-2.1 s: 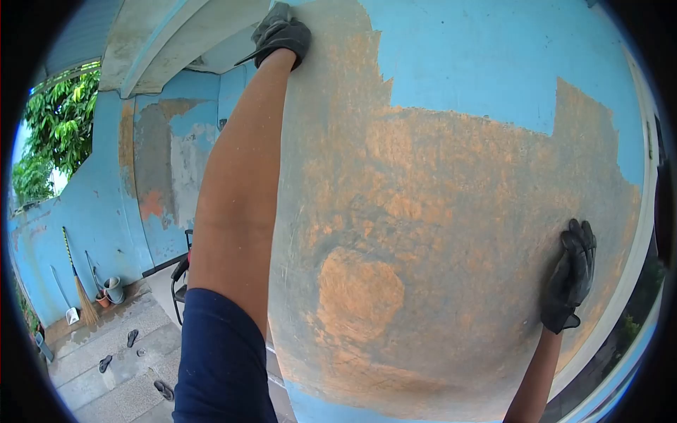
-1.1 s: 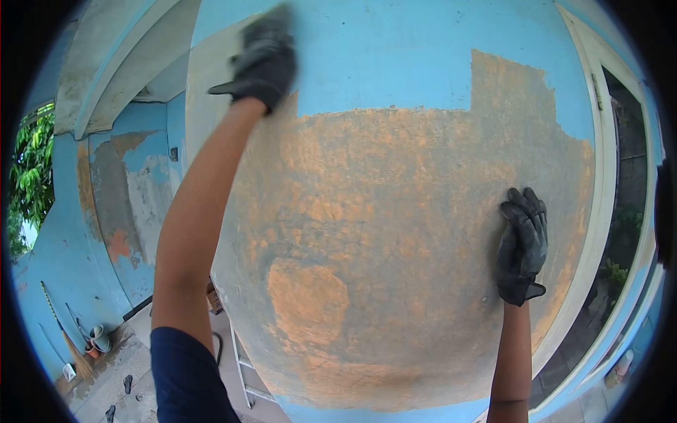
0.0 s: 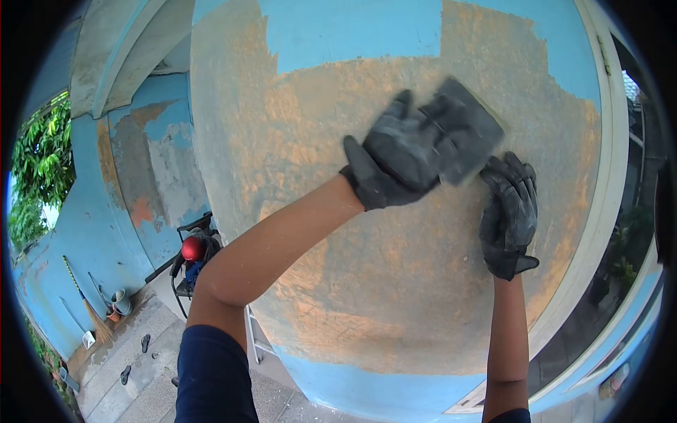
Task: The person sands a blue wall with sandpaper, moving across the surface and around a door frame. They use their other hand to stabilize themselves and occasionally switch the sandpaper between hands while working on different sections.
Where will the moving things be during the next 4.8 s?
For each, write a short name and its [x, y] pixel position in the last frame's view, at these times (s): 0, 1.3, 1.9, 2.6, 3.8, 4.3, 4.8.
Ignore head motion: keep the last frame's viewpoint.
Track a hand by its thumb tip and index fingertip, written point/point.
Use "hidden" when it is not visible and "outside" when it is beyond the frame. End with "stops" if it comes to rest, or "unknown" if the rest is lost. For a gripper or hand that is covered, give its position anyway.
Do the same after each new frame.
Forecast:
dark gray sandpaper sheet: [459, 129] [239, 143] [315, 175] [322, 178] [414, 139] [448, 158] [310, 125]
left hand: [388, 100]/[383, 61] [257, 168]/[238, 139] [329, 208]/[318, 172] [284, 210]/[276, 187] [266, 236]/[240, 205] [273, 253]/[245, 224] [278, 257]/[248, 228]
right hand: [493, 187]/[488, 175] [402, 199]/[398, 175] [291, 228]/[283, 196] [326, 213]/[310, 191] [376, 153]/[377, 129] [417, 170]/[422, 141] [296, 153]/[292, 131]

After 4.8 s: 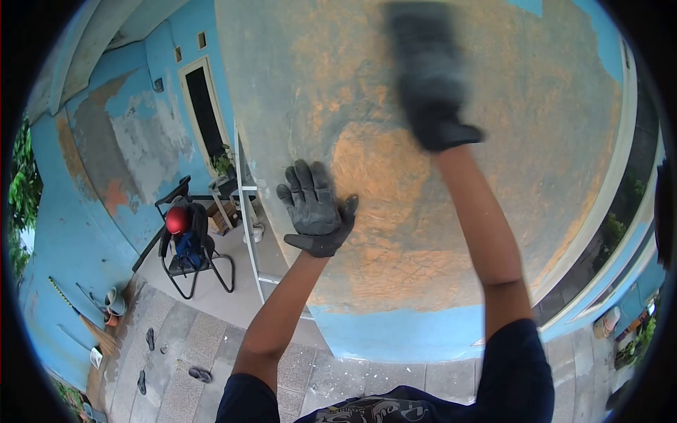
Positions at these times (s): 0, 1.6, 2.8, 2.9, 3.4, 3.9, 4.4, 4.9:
dark gray sandpaper sheet: [420, 37] [288, 170] [512, 138] [591, 159] [603, 187] [566, 146] [554, 141] [611, 150]
left hand: [354, 196]/[315, 163] [365, 231]/[330, 206] [366, 237]/[334, 210] stops
right hand: [399, 65]/[389, 40] [284, 163]/[285, 152] [523, 157]/[526, 129] [579, 161]/[589, 145] [596, 179]/[606, 171] [562, 166]/[569, 149] [555, 165]/[556, 144] [598, 155]/[602, 144]

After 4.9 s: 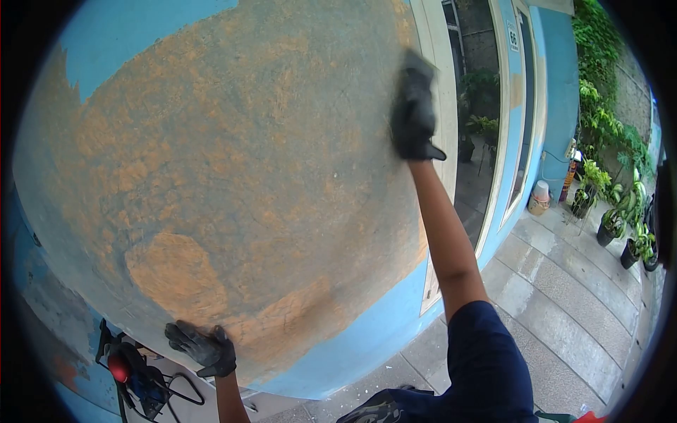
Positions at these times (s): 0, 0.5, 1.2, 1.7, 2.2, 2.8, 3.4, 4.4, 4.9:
dark gray sandpaper sheet: [417, 76] [435, 87] [344, 112] [407, 83] [431, 81] [395, 75] [390, 80] [425, 87] [340, 126]
right hand: [401, 93]/[401, 78] [407, 100]/[411, 84] [351, 139]/[339, 122] [396, 110]/[391, 91] [416, 106]/[415, 83] [379, 96]/[383, 67] [387, 103]/[384, 75] [407, 107]/[409, 86] [342, 153]/[332, 128]

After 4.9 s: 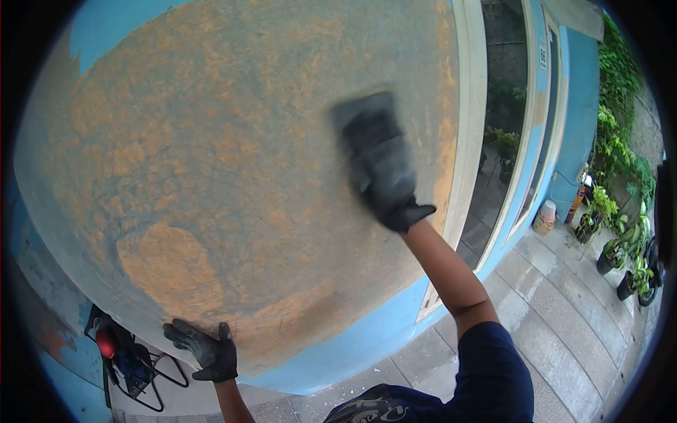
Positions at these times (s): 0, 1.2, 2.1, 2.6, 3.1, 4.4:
dark gray sandpaper sheet: [366, 125] [320, 151] [348, 161] [400, 102] [307, 135] [344, 104]
left hand: [222, 322]/[173, 320] [224, 324]/[176, 320] [268, 312]/[212, 295] stops
right hand: [364, 155]/[357, 127] [323, 183]/[308, 159] [350, 185]/[337, 159] [374, 136]/[366, 103] [334, 163]/[324, 132] [307, 158]/[295, 117]

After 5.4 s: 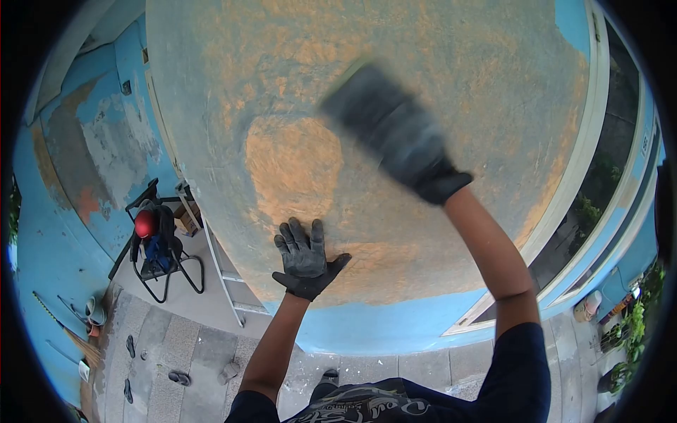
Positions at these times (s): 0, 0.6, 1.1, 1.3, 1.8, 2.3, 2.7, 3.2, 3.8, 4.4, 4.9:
dark gray sandpaper sheet: [360, 98] [345, 120] [303, 100] [265, 97] [197, 158] [193, 104] [241, 180] [402, 145] [474, 188] [552, 191] [513, 189]
left hand: [345, 256]/[313, 218] [337, 261]/[304, 227] [340, 264]/[303, 231] [338, 267]/[305, 235] [334, 266]/[308, 233] [321, 272]/[298, 241] [327, 272]/[298, 241] [329, 279]/[294, 246] [367, 276]/[312, 254] [364, 282]/[311, 255] [365, 283]/[312, 256]
right hand: [395, 110]/[383, 80] [393, 118]/[371, 89] [327, 114]/[317, 80] [282, 115]/[255, 102] [195, 132]/[181, 122] [206, 108]/[185, 113] [264, 165]/[245, 165] [390, 172]/[384, 142] [498, 201]/[511, 183] [532, 201]/[544, 186] [509, 210]/[511, 188]

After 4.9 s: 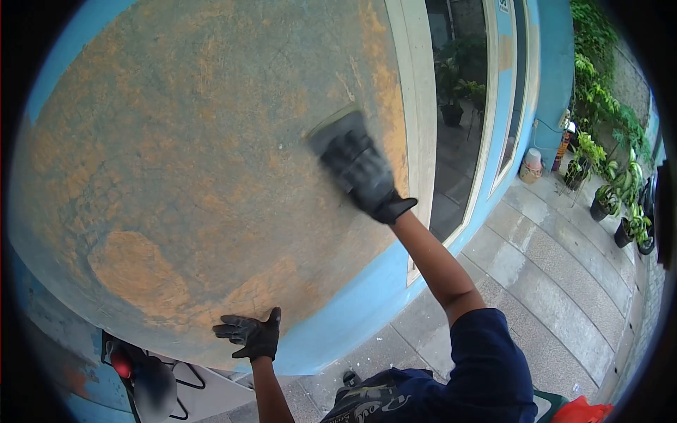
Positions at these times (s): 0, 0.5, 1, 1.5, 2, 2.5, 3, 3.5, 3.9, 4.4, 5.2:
dark gray sandpaper sheet: [340, 141] [408, 113] [351, 135] [356, 133] [402, 110] [334, 147] [376, 121] [404, 108] [365, 130] [353, 133] [360, 133]
right hand: [350, 164]/[334, 143] [390, 133]/[396, 110] [350, 157]/[336, 136] [358, 159]/[344, 139] [383, 135]/[386, 108] [340, 180]/[322, 164] [363, 150]/[359, 124] [381, 130]/[383, 110] [360, 152]/[350, 130] [355, 162]/[339, 141] [350, 159]/[344, 134]

